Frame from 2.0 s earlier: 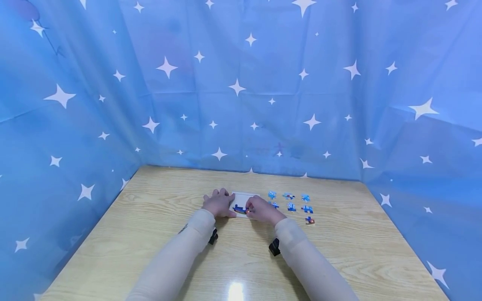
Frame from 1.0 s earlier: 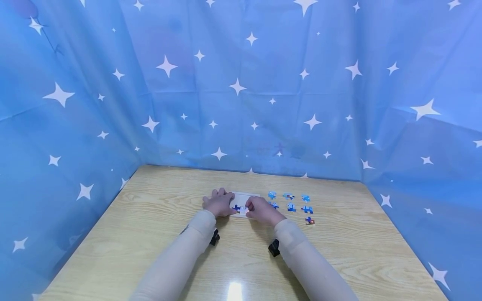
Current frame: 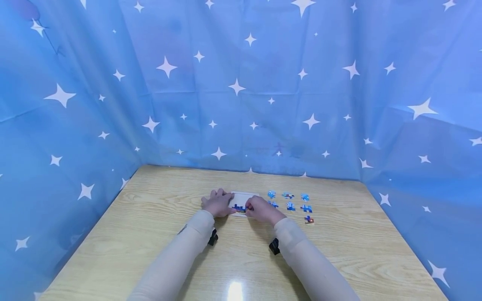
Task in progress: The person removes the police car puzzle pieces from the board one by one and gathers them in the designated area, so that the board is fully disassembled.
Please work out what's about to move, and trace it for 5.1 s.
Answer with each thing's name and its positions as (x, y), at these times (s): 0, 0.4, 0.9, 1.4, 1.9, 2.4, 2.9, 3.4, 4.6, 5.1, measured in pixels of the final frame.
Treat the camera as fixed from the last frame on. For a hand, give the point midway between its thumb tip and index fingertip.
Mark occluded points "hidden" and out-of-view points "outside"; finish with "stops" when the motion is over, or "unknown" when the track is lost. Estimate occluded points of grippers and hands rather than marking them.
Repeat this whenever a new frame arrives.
dark blue and red puzzle piece: (245, 209) (244, 209) (246, 206) (264, 204) (274, 204) (284, 208) (292, 213) (292, 218) stops
right hand: (251, 211) (251, 211) (254, 207) (271, 205) (282, 207) (292, 211) (298, 217) (301, 221) (292, 215) (264, 210)

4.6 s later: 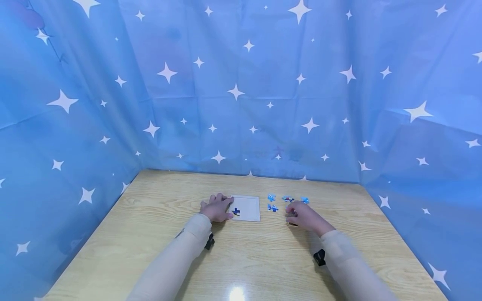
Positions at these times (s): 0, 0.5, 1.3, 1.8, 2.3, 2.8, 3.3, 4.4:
dark blue corner puzzle piece: (236, 212) (236, 212) (236, 212) (236, 211) (237, 212) (238, 210) (239, 209) (263, 208)
right hand: (292, 218) (264, 212) (246, 213) (243, 215) (243, 214) (244, 213) (245, 213) (269, 212)

